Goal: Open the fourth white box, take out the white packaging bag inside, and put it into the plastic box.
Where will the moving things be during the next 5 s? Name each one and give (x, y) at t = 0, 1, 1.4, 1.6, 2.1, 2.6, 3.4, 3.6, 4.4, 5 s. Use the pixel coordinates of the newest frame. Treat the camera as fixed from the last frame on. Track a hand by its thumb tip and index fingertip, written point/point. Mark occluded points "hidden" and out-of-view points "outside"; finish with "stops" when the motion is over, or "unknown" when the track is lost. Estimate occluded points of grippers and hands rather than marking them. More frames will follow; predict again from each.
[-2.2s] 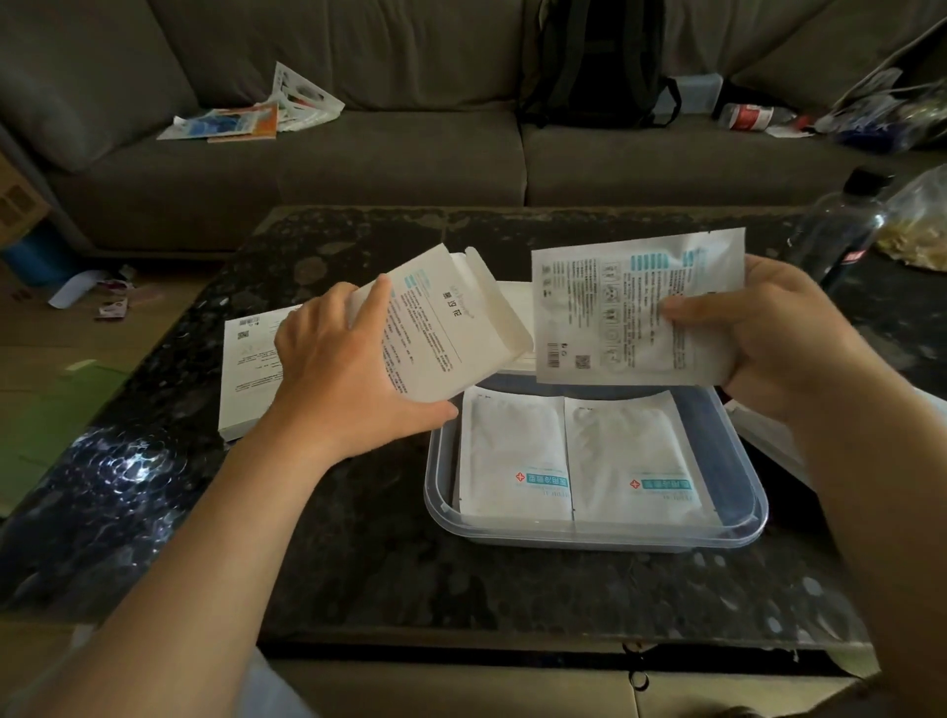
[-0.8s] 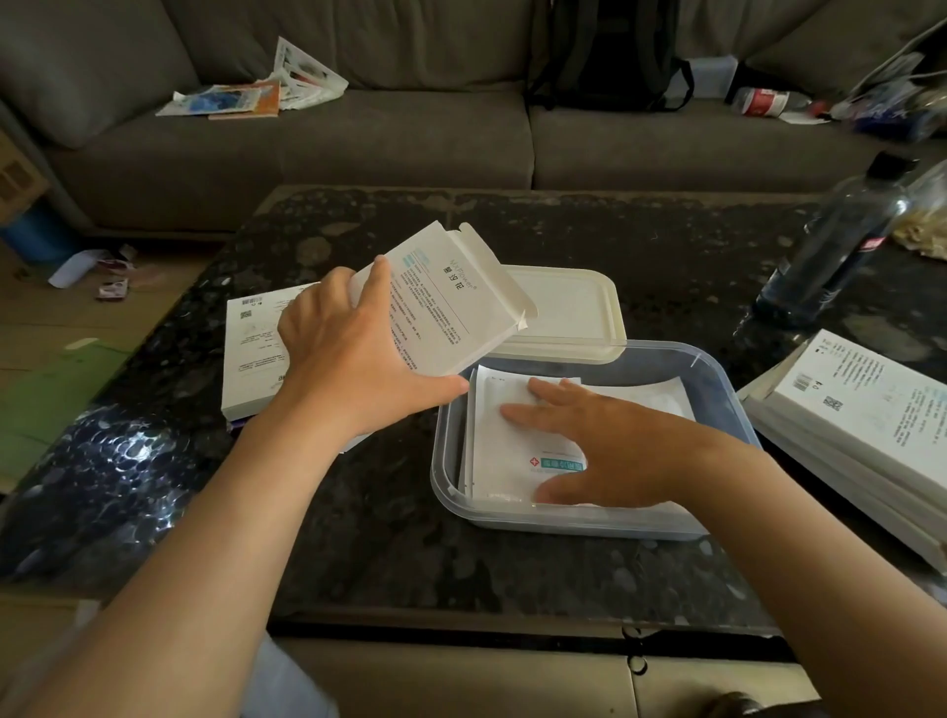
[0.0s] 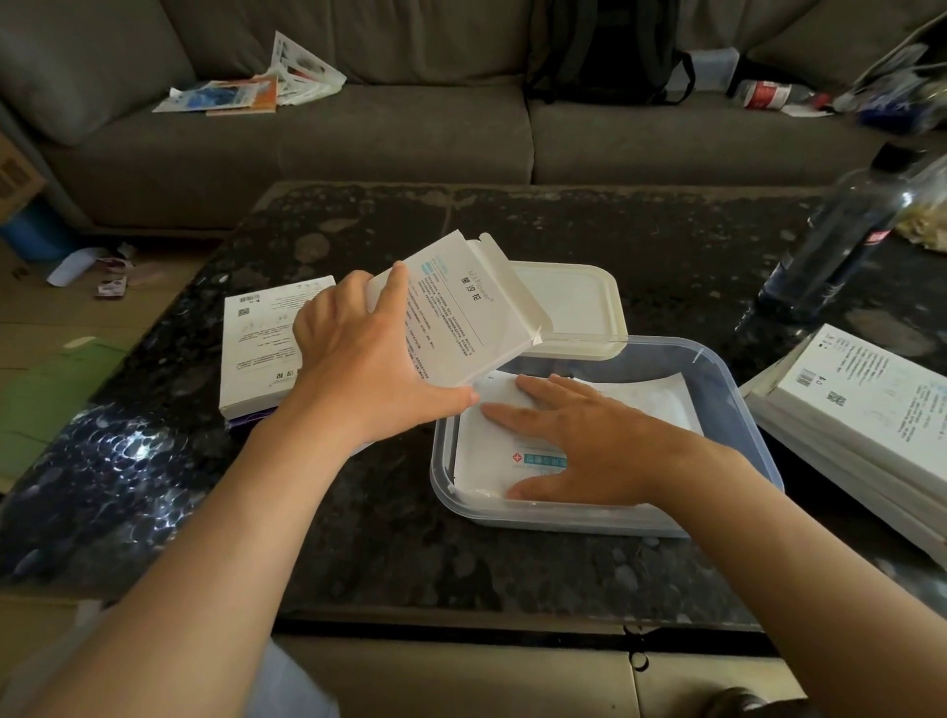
white cardboard box: (432, 320) (468, 329) (474, 340) (474, 340) (463, 335) (453, 333) (436, 321) (442, 316) (454, 315) (456, 316)
white sachet with teal label: (511, 437) (534, 449) stops
white sachet with teal label: hidden hidden hidden hidden (597, 332) (617, 324) (704, 338) (674, 353) (630, 439) (642, 438)
left hand: (480, 393)/(407, 262) (503, 417)/(472, 262) (501, 425)/(486, 270) (502, 426)/(487, 269) (497, 422)/(476, 268) (492, 415)/(466, 267) (484, 394)/(428, 247) (490, 393)/(429, 246) (495, 397)/(441, 252) (496, 399)/(442, 252)
right hand: (506, 487)/(482, 395) (580, 309)/(560, 295) (570, 320)/(550, 324) (560, 320)/(550, 332) (584, 294)/(594, 307) (597, 314)/(586, 287) (724, 326)/(709, 300) (710, 341)/(650, 320) (592, 461)/(588, 410) (616, 488)/(592, 402)

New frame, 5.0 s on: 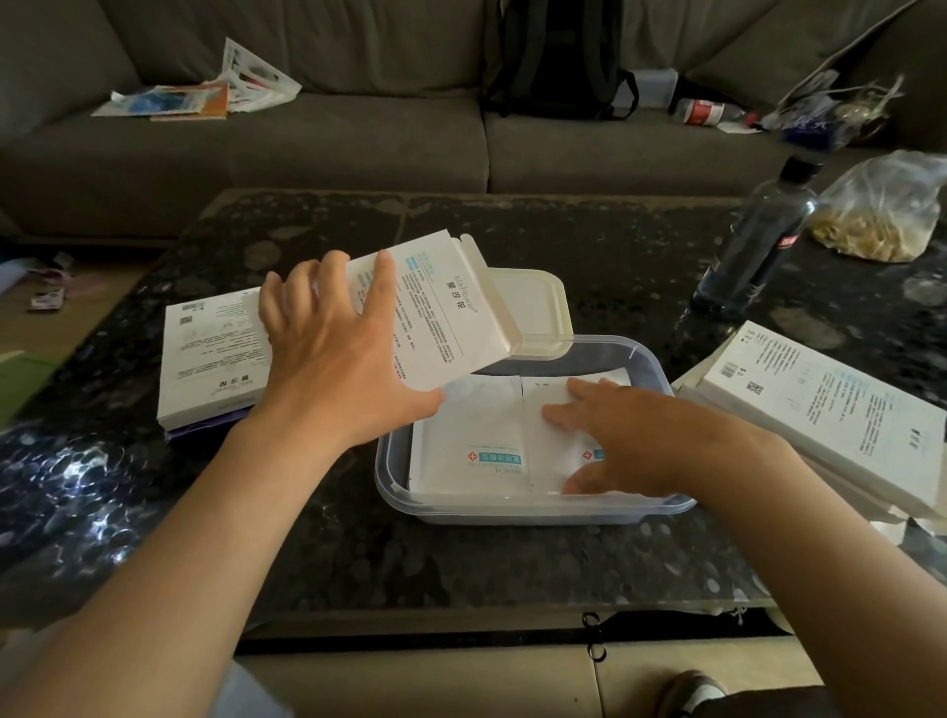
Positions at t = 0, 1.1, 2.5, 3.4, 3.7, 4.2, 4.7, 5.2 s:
white cardboard box: (400, 318) (406, 323) (438, 344) (395, 326) (381, 321) (351, 305) (331, 300) (338, 295)
white sachet with teal label: hidden hidden hidden (546, 319) (549, 308) (586, 303) (541, 333) (493, 375)
left hand: (442, 398)/(384, 256) (443, 403)/(393, 258) (464, 424)/(453, 271) (436, 409)/(406, 260) (428, 402)/(389, 255) (407, 380)/(335, 237) (395, 372)/(310, 234) (406, 366)/(307, 228)
right hand: (558, 479)/(536, 398) (537, 396)/(527, 353) (526, 343)/(501, 329) (545, 287)/(535, 281) (551, 306)/(550, 266) (607, 305)/(604, 272) (574, 338)/(537, 321) (518, 392)/(465, 367)

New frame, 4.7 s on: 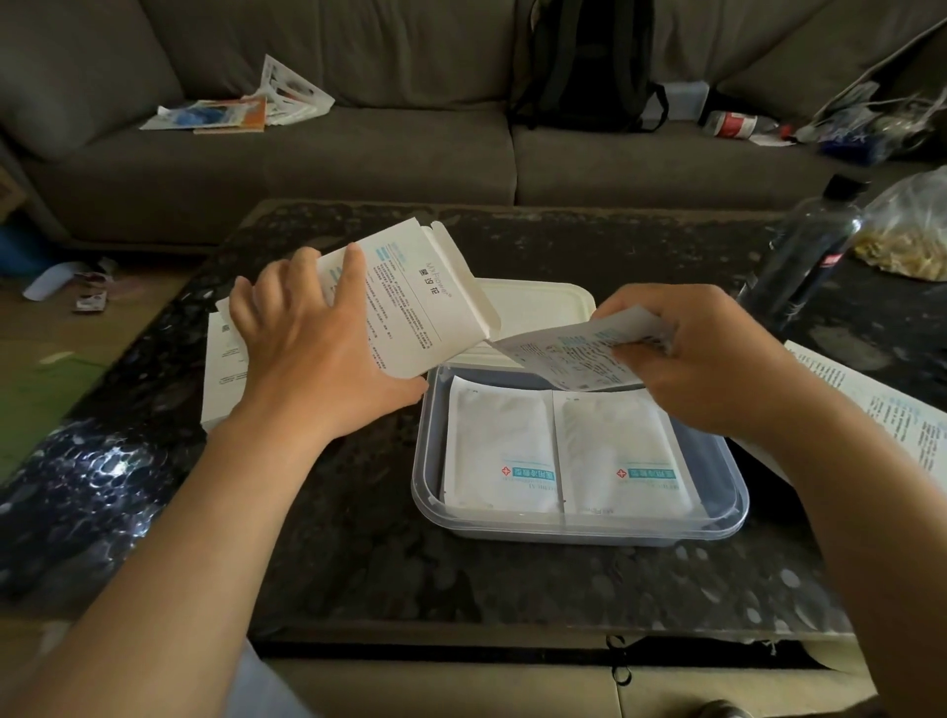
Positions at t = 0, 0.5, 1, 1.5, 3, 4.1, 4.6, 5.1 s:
white cardboard box: (373, 312) (379, 308) (391, 314) (408, 326) (458, 340) (466, 346) (448, 342) (430, 337)
white sachet with teal label: (584, 352) (532, 392) (499, 444) (499, 445) (509, 456) stops
white sachet with teal label: hidden hidden hidden hidden hidden hidden (603, 337) (628, 333)
left hand: (432, 385)/(355, 248) (443, 379)/(352, 243) (453, 383)/(366, 251) (456, 398)/(388, 263) (495, 426)/(464, 275) (495, 427)/(478, 274) (480, 423)/(463, 274) (474, 415)/(445, 270)
right hand: (613, 356)/(578, 339) (555, 409)/(503, 382) (476, 473)/(464, 429) (492, 501)/(466, 407) (573, 327)/(563, 308) (549, 343)/(569, 346) (584, 311)/(578, 297) (655, 313)/(637, 290)

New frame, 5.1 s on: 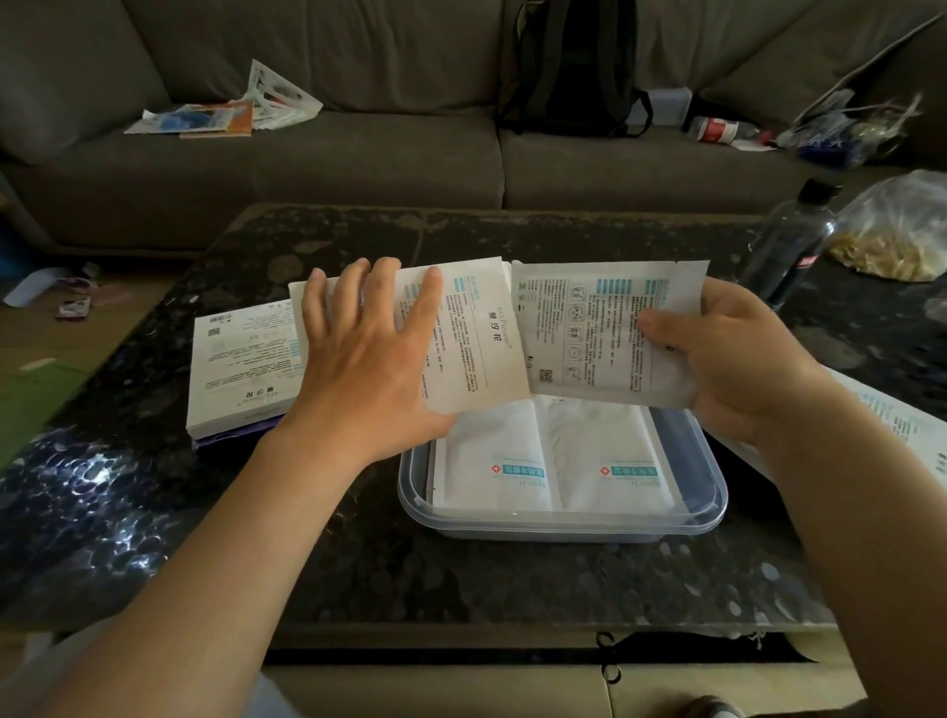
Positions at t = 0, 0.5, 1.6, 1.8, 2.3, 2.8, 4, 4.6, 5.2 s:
white cardboard box: (414, 339) (407, 333) (428, 336) (429, 337) (428, 338) (429, 338) (473, 354) (483, 358) (460, 348)
white sachet with teal label: (608, 333) (621, 378) (588, 445) (595, 445) (602, 447) (603, 448) (617, 464) stops
left hand: (459, 416)/(429, 274) (453, 405)/(399, 267) (471, 411)/(425, 268) (471, 413)/(425, 269) (472, 413)/(426, 270) (469, 415)/(425, 272) (502, 434)/(487, 284) (497, 438)/(499, 285) (484, 427)/(477, 277)
right hand: (634, 314)/(616, 291) (651, 357)/(620, 370) (561, 474)/(546, 404) (573, 486)/(556, 406) (577, 486)/(547, 407) (576, 488)/(542, 410) (586, 347)/(560, 321) (559, 364)/(545, 346) (584, 328)/(568, 326)

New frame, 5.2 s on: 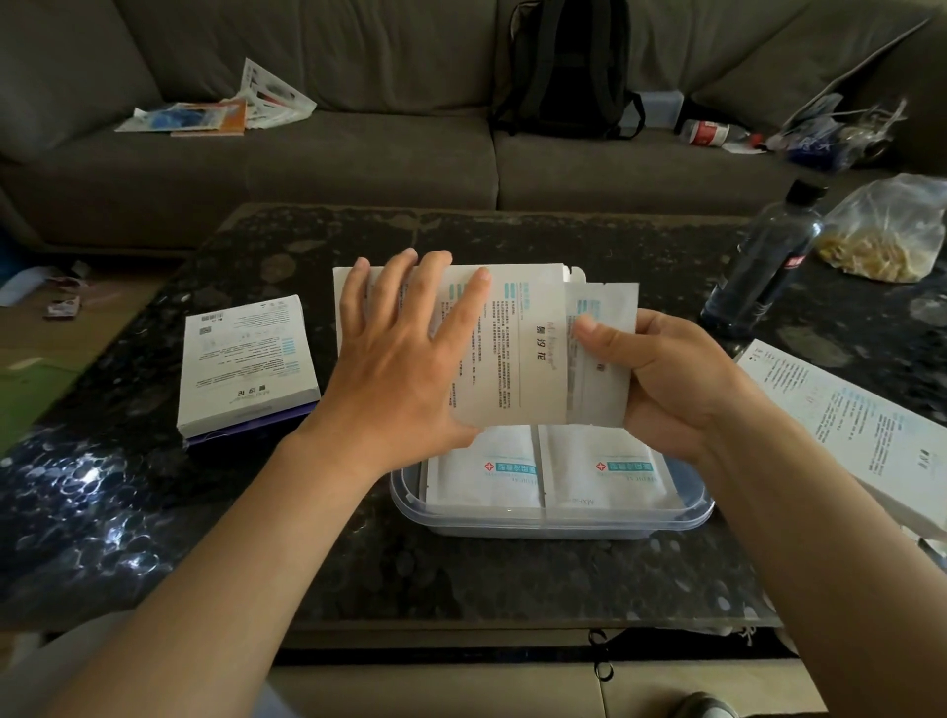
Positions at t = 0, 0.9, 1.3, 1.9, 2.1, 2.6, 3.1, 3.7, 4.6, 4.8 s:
white cardboard box: (453, 346) (386, 326) (386, 319) (384, 318) (389, 319) (402, 329) (407, 331) (413, 336) (501, 358) (576, 335)
white sachet with teal label: (601, 354) (604, 315) (569, 345) (482, 429) (482, 440) (482, 443) (478, 447) (495, 460) stops
left hand: (477, 425)/(470, 275) (434, 403)/(391, 260) (436, 379)/(359, 256) (431, 381)/(354, 257) (432, 384)/(360, 258) (445, 395)/(380, 266) (445, 393)/(383, 268) (447, 401)/(393, 267) (541, 450)/(530, 282) (640, 427)/(632, 246)
right hand: (576, 326)/(560, 324) (616, 316)/(615, 280) (600, 347)/(580, 334) (466, 477)/(451, 421) (453, 485)/(453, 419) (462, 491)/(444, 400) (451, 493)/(433, 409) (489, 398)/(479, 384) (582, 349)/(593, 330) (687, 324)/(697, 309)

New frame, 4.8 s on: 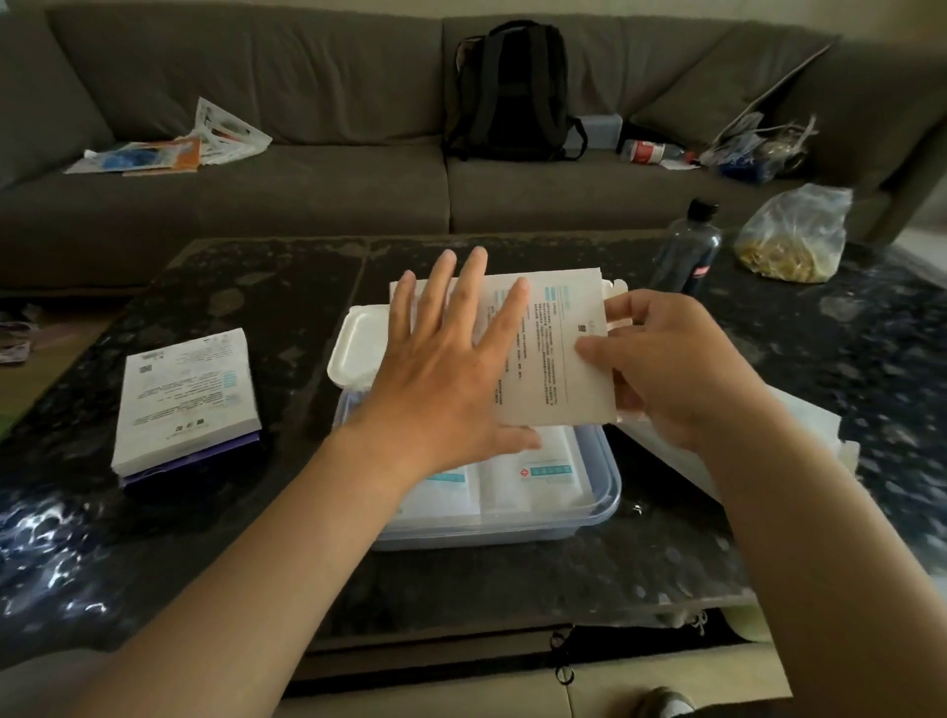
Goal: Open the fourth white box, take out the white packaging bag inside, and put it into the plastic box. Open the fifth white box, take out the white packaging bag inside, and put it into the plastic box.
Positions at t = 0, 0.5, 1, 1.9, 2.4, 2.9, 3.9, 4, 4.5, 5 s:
white cardboard box: (506, 349) (740, 375) (733, 406) (725, 392) stops
white cardboard box: (185, 401) (185, 401) (185, 401) (185, 401) (185, 401) (208, 395) (417, 339) (428, 353) (410, 409) (406, 398)
left hand: (543, 432)/(519, 269) (712, 388)/(725, 365) (715, 419)/(729, 411) (514, 360)/(521, 324) (273, 387)/(218, 362) (269, 403)/(195, 379) (409, 354)/(378, 316) (383, 338)/(352, 302) (352, 337)/(342, 335) (333, 328)/(319, 328)
right hand: (576, 336)/(584, 321) (832, 392)/(835, 368) (828, 434)/(830, 414) (548, 322)/(540, 312) (391, 376)/(380, 365) (365, 391)/(356, 381) (433, 344)/(416, 312) (446, 340)/(426, 306) (447, 341)/(439, 337) (419, 383)/(432, 320)

